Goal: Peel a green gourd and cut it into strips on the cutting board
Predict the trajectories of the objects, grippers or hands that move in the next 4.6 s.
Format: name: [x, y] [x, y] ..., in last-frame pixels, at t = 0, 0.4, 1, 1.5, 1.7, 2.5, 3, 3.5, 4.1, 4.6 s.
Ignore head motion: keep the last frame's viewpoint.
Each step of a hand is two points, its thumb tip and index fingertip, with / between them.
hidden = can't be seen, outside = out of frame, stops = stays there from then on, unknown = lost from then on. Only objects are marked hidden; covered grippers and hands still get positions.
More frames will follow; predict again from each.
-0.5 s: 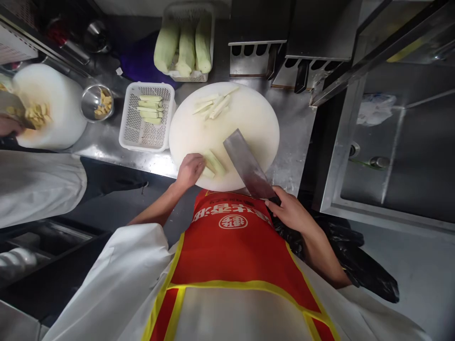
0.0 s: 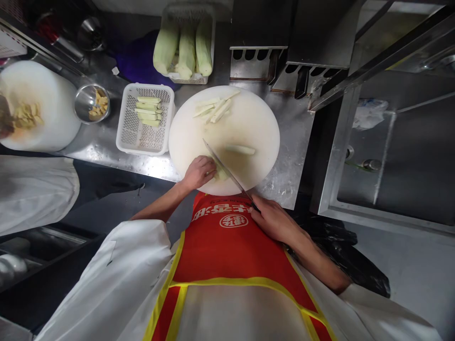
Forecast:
steel cleaver with black handle: [227, 170] [224, 170] [249, 138] [278, 156] [279, 154] [279, 153] [273, 160] [254, 165] [241, 165] [239, 163]
bunch of thick pale green gourd strips: [218, 170] [219, 170] [220, 166] [220, 166] [220, 166] [210, 166] [212, 171] [232, 158] [226, 159] [216, 161]
left hand: [216, 171]/[216, 170] [215, 171]/[217, 170] [216, 158]/[218, 157] [212, 149]/[213, 148] [208, 120]/[212, 112] [202, 157]/[205, 150] [196, 169]/[206, 156] [223, 167]/[229, 145] [225, 163]/[225, 145] [206, 144]/[213, 140]
right hand: [250, 207]/[240, 198] [248, 207]/[237, 195] [259, 188]/[253, 177] [273, 197]/[272, 196] [275, 195]/[274, 196] [275, 193]/[277, 194] [272, 201]/[269, 195] [257, 208]/[252, 194] [243, 210]/[241, 193] [239, 209]/[237, 195]

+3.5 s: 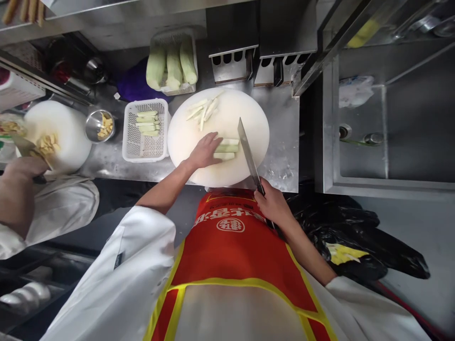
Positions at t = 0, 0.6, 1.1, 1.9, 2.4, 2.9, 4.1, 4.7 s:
steel cleaver with black handle: [247, 152] [235, 154] [233, 152] [227, 152] [230, 136] [259, 126] [203, 159] [204, 158]
bunch of thick pale green gourd strips: [226, 149] [220, 149] [211, 153] [219, 153] [214, 152] stops
left hand: [221, 161]/[223, 140] [221, 155]/[219, 140] [200, 140]/[207, 137] [222, 159]/[226, 156] [214, 133]/[215, 134] [217, 100]/[227, 115] [205, 164]/[205, 158] [205, 164]/[206, 159]
right hand: [257, 191]/[251, 180] [243, 195]/[240, 181] [239, 194]/[237, 183] [236, 192]/[231, 180] [241, 183]/[237, 169] [266, 169]/[270, 168] [205, 205]/[204, 186] [207, 206]/[205, 188]

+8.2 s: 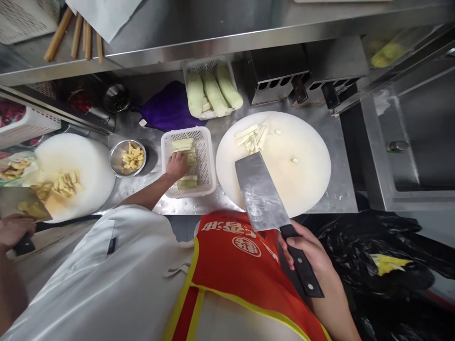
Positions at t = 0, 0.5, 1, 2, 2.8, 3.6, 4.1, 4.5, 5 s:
steel cleaver with black handle: hidden [261, 192] [288, 199] [287, 188] [289, 184] [286, 179] [270, 185] [264, 188] [263, 190]
bunch of pale green gourd strips: [188, 157] [190, 164] [189, 156] [270, 177] [271, 182] [269, 179] [263, 177] stops
left hand: [190, 166]/[187, 156] [192, 173]/[192, 159] [190, 166]/[184, 154] [265, 182]/[266, 174] [270, 189]/[270, 182] [272, 184]/[270, 178] [251, 178]/[249, 177] [249, 182]/[251, 182] [250, 179]/[251, 182]

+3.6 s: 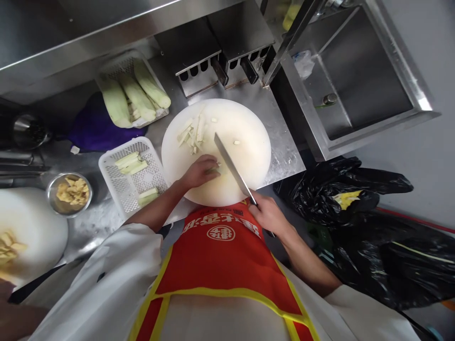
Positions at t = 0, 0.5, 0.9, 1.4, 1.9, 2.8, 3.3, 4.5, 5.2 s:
steel cleaver with black handle: [231, 165] [214, 176] [210, 181] [212, 182] [210, 177] [199, 171] [233, 151] [233, 178] [188, 184]
bunch of pale green gourd strips: [213, 170] [209, 170] [213, 170] [213, 169] [215, 169] [214, 168] [215, 167] [216, 166] [171, 164]
left hand: [219, 174]/[218, 168] [200, 175]/[198, 173] [201, 178]/[202, 177] [202, 175]/[205, 177] [208, 185]/[209, 178] [196, 177]/[196, 168] [212, 170]/[211, 156] [216, 178]/[214, 158] [175, 179]/[169, 159]
right hand: [251, 204]/[239, 191] [242, 229]/[231, 224] [235, 233]/[222, 221] [233, 232]/[228, 231] [227, 216]/[220, 209] [215, 210]/[210, 209] [241, 207]/[242, 204] [253, 209]/[254, 207] [217, 210]/[220, 207]

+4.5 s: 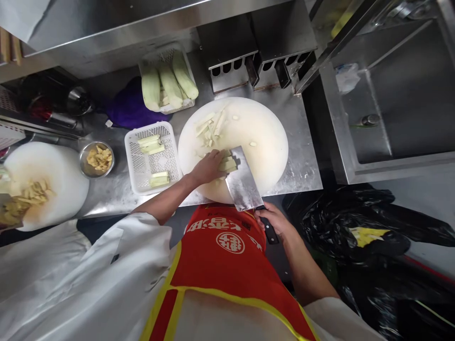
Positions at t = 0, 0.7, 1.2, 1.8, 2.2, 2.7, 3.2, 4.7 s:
steel cleaver with black handle: [242, 178] [197, 172] [201, 169] [205, 165] [208, 164] [204, 164] [230, 159] [217, 175]
bunch of pale green gourd strips: [228, 163] [182, 152] [159, 171] [153, 175] [154, 176] [153, 175] [144, 174] [144, 174]
bunch of thin pale green gourd strips: [151, 145] [151, 145] [151, 145] [151, 145] [151, 145] [151, 145] [151, 145] [141, 146]
white perforated plastic basket: [152, 158] [152, 158] [152, 158] [152, 158] [152, 158] [150, 165] [147, 167] [144, 167]
left hand: [225, 175]/[228, 155] [186, 166]/[186, 146] [159, 177]/[164, 165] [157, 169]/[166, 167] [159, 174]/[166, 171] [167, 176]/[168, 165] [166, 185]/[164, 187] [148, 154]/[141, 144]
right hand: [255, 214]/[257, 212] [218, 202]/[222, 200] unknown

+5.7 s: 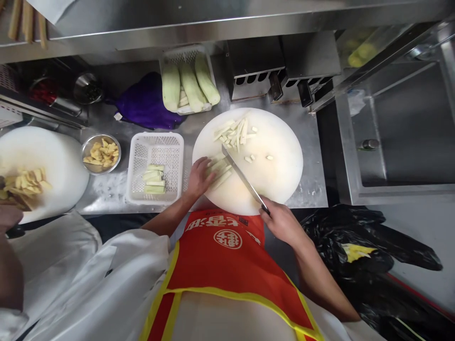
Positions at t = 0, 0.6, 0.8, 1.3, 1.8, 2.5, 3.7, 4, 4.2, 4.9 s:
steel cleaver with black handle: [240, 173] [234, 175] [238, 174] [236, 174] [238, 173] [209, 199] [252, 184] [244, 174] [242, 169] [230, 172]
left hand: [216, 172]/[213, 161] [215, 168]/[216, 166] [200, 163]/[206, 161] [216, 176]/[213, 169] [198, 174]/[198, 171] [190, 145]/[189, 142] [205, 162]/[205, 157] [210, 168]/[211, 165] [217, 173]/[216, 167] [219, 174]/[219, 172]
right hand: [262, 209]/[251, 197] [257, 212]/[246, 198] [257, 210]/[247, 198] [256, 210]/[247, 199] [257, 209]/[249, 197] [243, 235]/[229, 217] [275, 229]/[263, 217] [265, 211]/[254, 196] [263, 209]/[253, 194] [261, 211]/[247, 195]

